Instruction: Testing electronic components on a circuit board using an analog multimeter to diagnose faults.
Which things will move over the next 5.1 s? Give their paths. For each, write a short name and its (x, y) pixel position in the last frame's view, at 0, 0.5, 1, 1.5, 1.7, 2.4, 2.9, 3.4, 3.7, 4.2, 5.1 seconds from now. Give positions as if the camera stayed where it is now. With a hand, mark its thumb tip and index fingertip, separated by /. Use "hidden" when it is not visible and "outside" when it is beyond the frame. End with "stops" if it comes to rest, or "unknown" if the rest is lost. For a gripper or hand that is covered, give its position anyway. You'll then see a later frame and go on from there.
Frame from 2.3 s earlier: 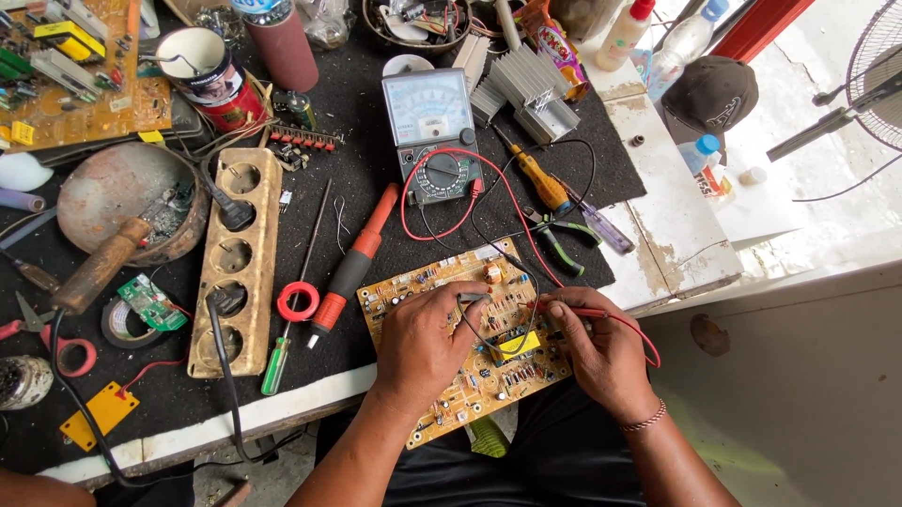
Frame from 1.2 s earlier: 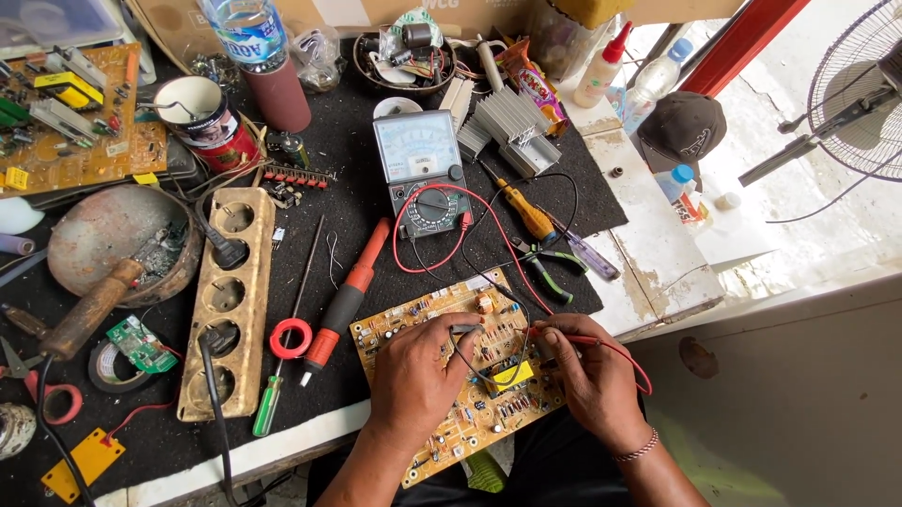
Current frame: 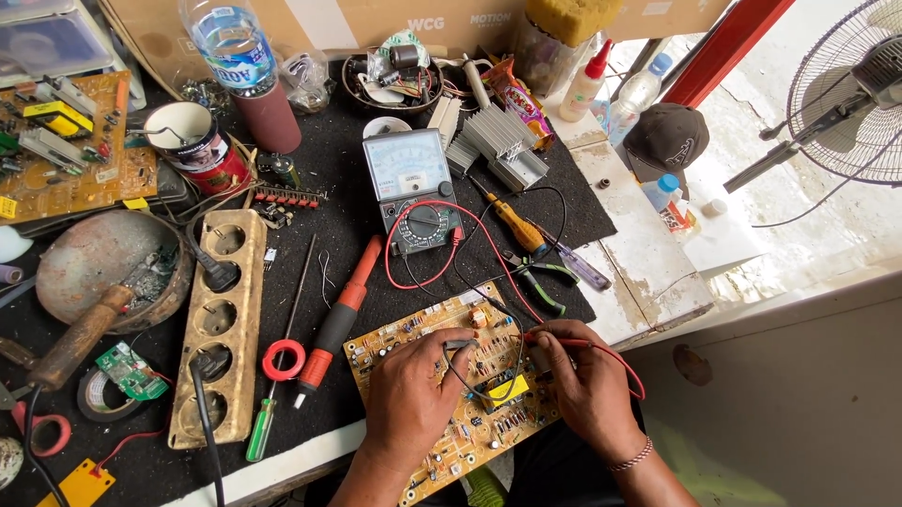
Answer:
red multimeter probe: (561, 341) (563, 337) (557, 370) (533, 355) (574, 341) (546, 348) (547, 346) (543, 342) stops
black multimeter probe: (457, 344) (457, 344) (456, 341) (454, 341) (454, 341) (453, 346) (428, 339) (370, 370) (373, 389) (362, 385) (360, 382)
left hand: (470, 349)/(469, 335) (471, 349)/(469, 337) (468, 349)/(466, 335) (465, 348)/(463, 336) (459, 348)/(466, 332) (461, 354)/(467, 339) (451, 349)/(453, 336) (395, 363)/(396, 346) (384, 376)/(394, 357) (377, 372)/(383, 347) (378, 378)/(375, 363)
right hand: (545, 335)/(529, 339) (556, 334)/(532, 337) (534, 407)/(530, 384) (500, 408)/(508, 362) (535, 379)/(548, 338) (522, 382)/(520, 349) (521, 380)/(520, 345) (527, 383)/(519, 344) stops

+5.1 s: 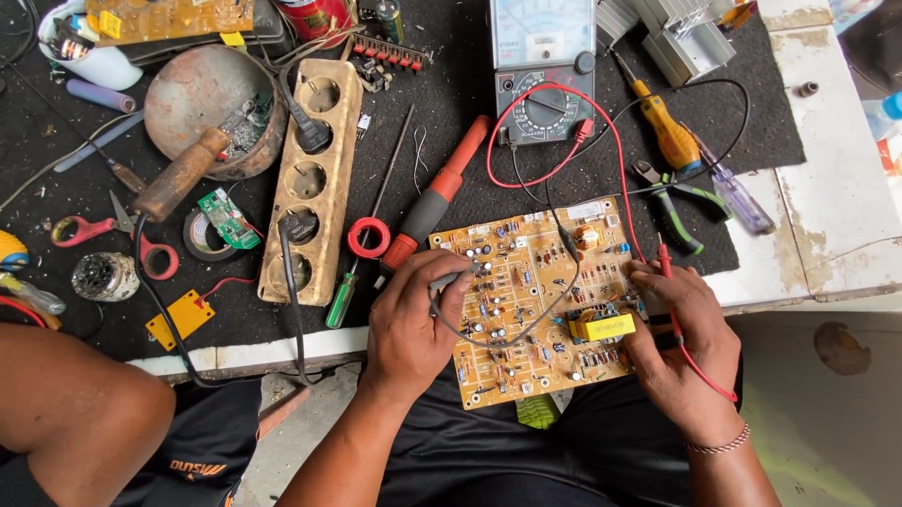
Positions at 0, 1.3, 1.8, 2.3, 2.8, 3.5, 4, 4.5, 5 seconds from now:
black multimeter probe: (445, 280) (421, 277) (431, 280) (431, 280) (428, 278) (428, 279) (434, 287) stops
left hand: (465, 279)/(464, 263) (435, 276)/(438, 265) (447, 274)/(446, 263) (448, 274)/(445, 263) (446, 272)/(443, 257) (444, 273)/(441, 255) (448, 280)/(451, 257) stops

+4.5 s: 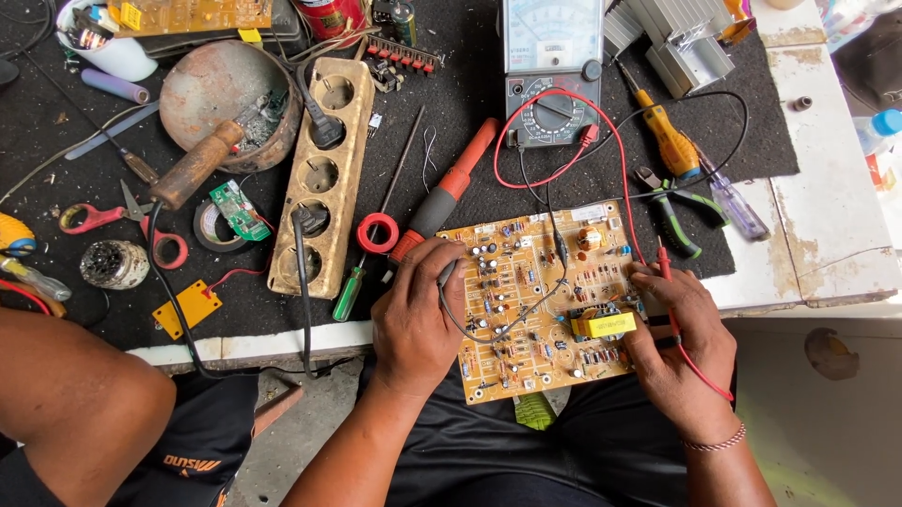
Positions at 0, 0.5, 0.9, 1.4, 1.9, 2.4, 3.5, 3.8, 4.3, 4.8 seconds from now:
black multimeter probe: (447, 272) (449, 277) (440, 270) (441, 271) (441, 271) (441, 271) (440, 270) (438, 269) (451, 254) (467, 265)
left hand: (458, 267)/(459, 245) (462, 271)/(463, 250) (455, 269)/(457, 246) (454, 268)/(456, 246) (454, 268)/(456, 248) (457, 269)/(456, 248) (457, 270)/(456, 247) (454, 267)/(454, 247) (445, 270)/(470, 245) (461, 260)/(480, 235)

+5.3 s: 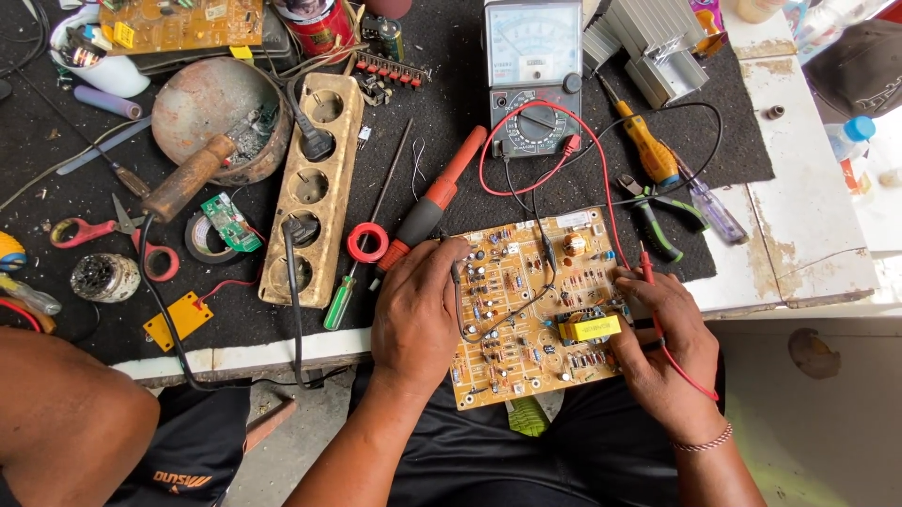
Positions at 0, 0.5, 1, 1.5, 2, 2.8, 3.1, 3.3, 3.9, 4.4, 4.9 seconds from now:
black multimeter probe: (455, 272) (455, 275) (455, 274) (454, 275) (458, 278) (440, 308) (440, 312) (435, 304) (418, 273) (434, 279) (437, 285)
left hand: (448, 265)/(464, 245) (445, 268)/(463, 247) (443, 270)/(463, 249) (442, 272)/(462, 250) (450, 271)/(461, 242) (452, 290)/(455, 273) (457, 295)/(456, 280) (456, 297)/(460, 287) (444, 287)/(444, 279) (459, 297)/(456, 280) (466, 301)/(463, 286)

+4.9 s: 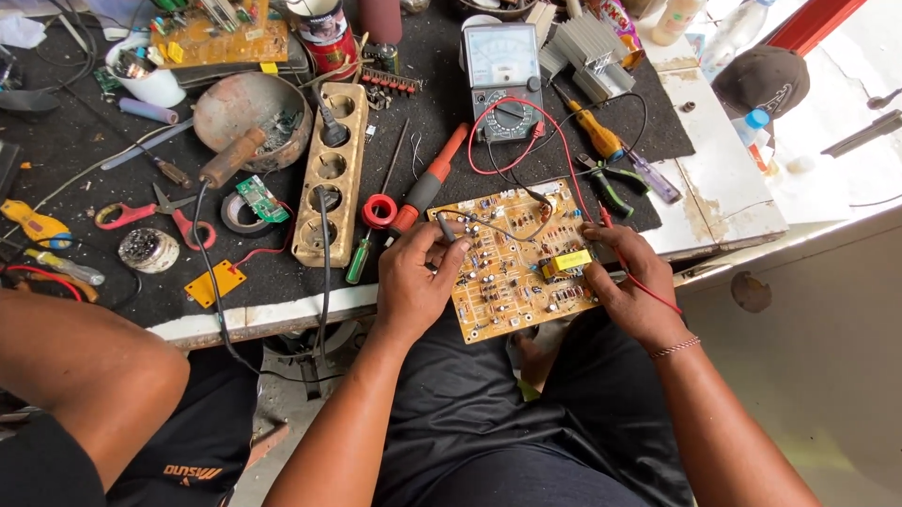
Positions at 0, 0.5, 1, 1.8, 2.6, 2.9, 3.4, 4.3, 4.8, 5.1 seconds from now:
black multimeter probe: (445, 230) (444, 230) (452, 231) (450, 248) (449, 275) (448, 272) (447, 269) (457, 279) stops
left hand: (470, 240)/(466, 229) (467, 233)/(460, 227) (473, 230)/(469, 227) (457, 244)/(468, 236) (471, 255)/(477, 251) (471, 256)/(479, 249) (470, 257)/(476, 249) (470, 253)/(485, 246) (471, 259)/(485, 255) (470, 261)/(487, 254)

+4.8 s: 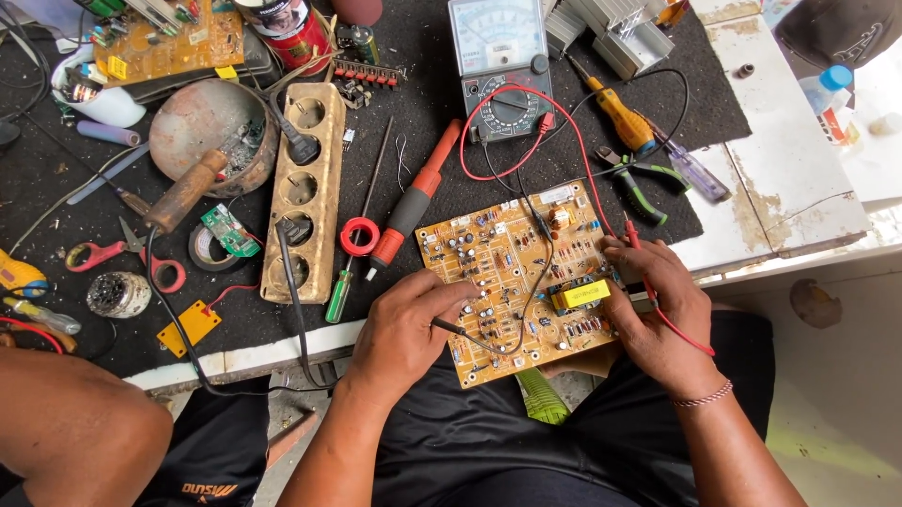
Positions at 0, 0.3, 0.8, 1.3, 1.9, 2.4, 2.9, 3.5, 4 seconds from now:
left hand: (461, 294)/(478, 287) (460, 295)/(481, 286) (466, 297)/(483, 278) (473, 303)/(492, 291) (479, 301)/(487, 270) (475, 299)/(492, 283) (475, 299)/(493, 278) (477, 297)/(489, 278) (474, 300)/(478, 273)

